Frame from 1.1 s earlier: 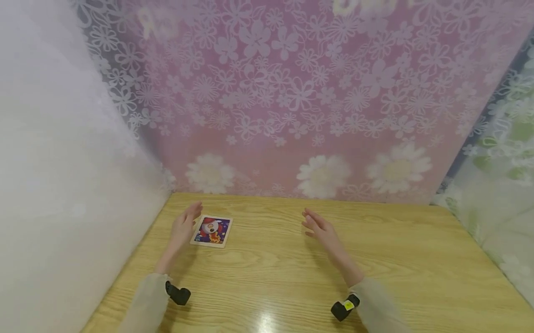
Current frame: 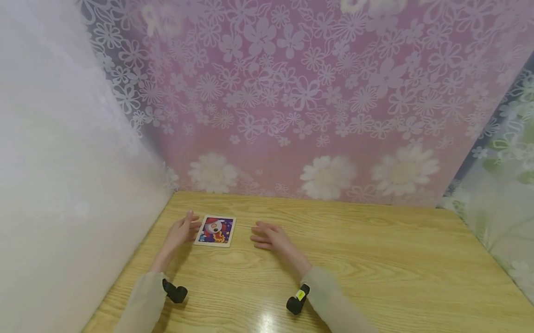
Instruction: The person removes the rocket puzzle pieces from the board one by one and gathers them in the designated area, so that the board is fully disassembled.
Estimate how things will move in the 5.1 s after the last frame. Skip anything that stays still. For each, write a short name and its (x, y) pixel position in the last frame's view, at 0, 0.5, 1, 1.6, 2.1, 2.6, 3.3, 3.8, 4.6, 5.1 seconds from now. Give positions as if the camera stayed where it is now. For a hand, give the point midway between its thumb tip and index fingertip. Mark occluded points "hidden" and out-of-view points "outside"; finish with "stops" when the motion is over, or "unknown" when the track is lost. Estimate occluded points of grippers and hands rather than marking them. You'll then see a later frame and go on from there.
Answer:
square wooden puzzle board: (215, 230) (222, 232) (230, 232) (238, 234) (245, 235) (252, 236) (260, 237) (265, 239) (274, 241) (281, 242)
left hand: (202, 213) (208, 215) (213, 215) (221, 218) (228, 220) (234, 220) (242, 221) (247, 222) (256, 224) (264, 225)
right hand: (264, 225) (260, 225) (261, 225) (269, 225) (276, 226) (283, 227) (292, 227) (297, 228) (307, 230) (313, 232)

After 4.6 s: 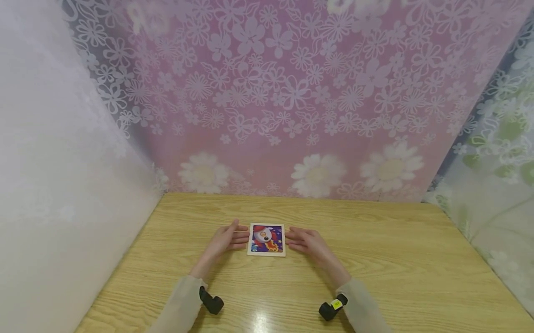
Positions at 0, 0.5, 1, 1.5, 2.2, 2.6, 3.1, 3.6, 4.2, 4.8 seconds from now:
square wooden puzzle board: (266, 240) (273, 241) (281, 240) (288, 241) (293, 244) (293, 248) (293, 251) (295, 256) stops
left hand: (248, 223) (256, 224) (264, 225) (270, 226) (275, 228) (274, 231) (274, 235) (274, 239) (275, 235) (301, 254)
right hand: (298, 228) (305, 229) (312, 230) (319, 231) (325, 233) (325, 235) (325, 240) (326, 243) (327, 241) (320, 233)

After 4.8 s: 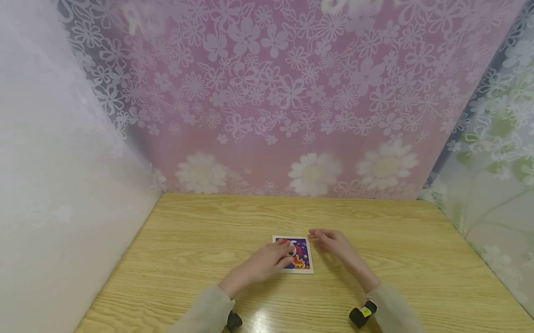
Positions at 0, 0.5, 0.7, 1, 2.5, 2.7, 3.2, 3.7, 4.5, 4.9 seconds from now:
purple corner puzzle piece: hidden hidden hidden hidden (301, 241) (302, 238) (315, 233) (340, 231) (381, 231) (391, 233)
left hand: (299, 251) (303, 263) stops
right hand: (317, 231) (313, 233) (313, 233) (312, 234) (309, 235) (311, 232) (323, 226) (349, 225) (389, 226) (397, 229)

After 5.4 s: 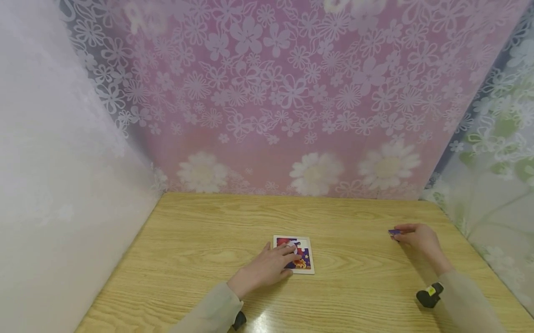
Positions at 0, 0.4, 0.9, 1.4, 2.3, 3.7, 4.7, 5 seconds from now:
white, purple and red puzzle piece: hidden hidden hidden (292, 242) (292, 242) (294, 241) (297, 232) (304, 229)
right hand: (400, 231) (399, 231) (400, 223) (373, 217) (315, 228) (305, 234) (305, 228) (312, 225)

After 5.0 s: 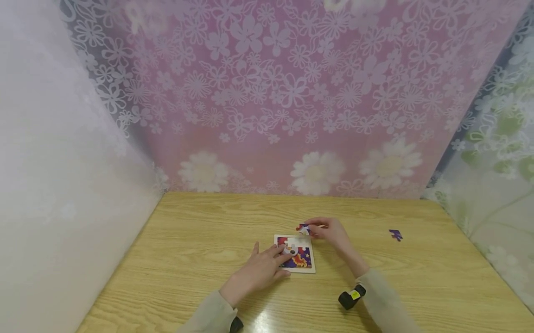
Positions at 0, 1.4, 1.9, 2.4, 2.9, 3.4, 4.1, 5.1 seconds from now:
white, purple and red puzzle piece: (305, 228) (361, 224) (371, 230) stops
right hand: (313, 224) (369, 219) (376, 229) (374, 228) (370, 218) (342, 217) (307, 225) (291, 237)

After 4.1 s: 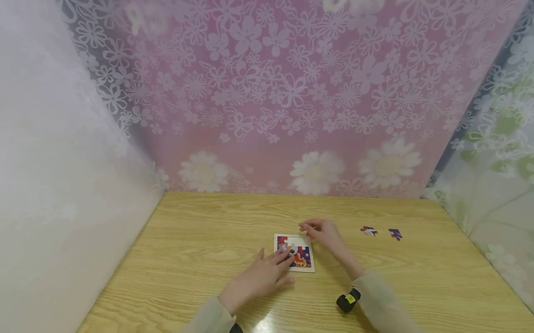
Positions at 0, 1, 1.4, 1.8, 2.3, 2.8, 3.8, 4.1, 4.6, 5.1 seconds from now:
red corner puzzle piece: (282, 240) (281, 240) (281, 240) (282, 239) (282, 238) (287, 230) (331, 225) (343, 223) stops
right hand: (307, 224) (291, 237) (292, 235) (291, 236) (290, 236) (295, 226) (339, 219) (350, 218) (349, 226) (350, 226)

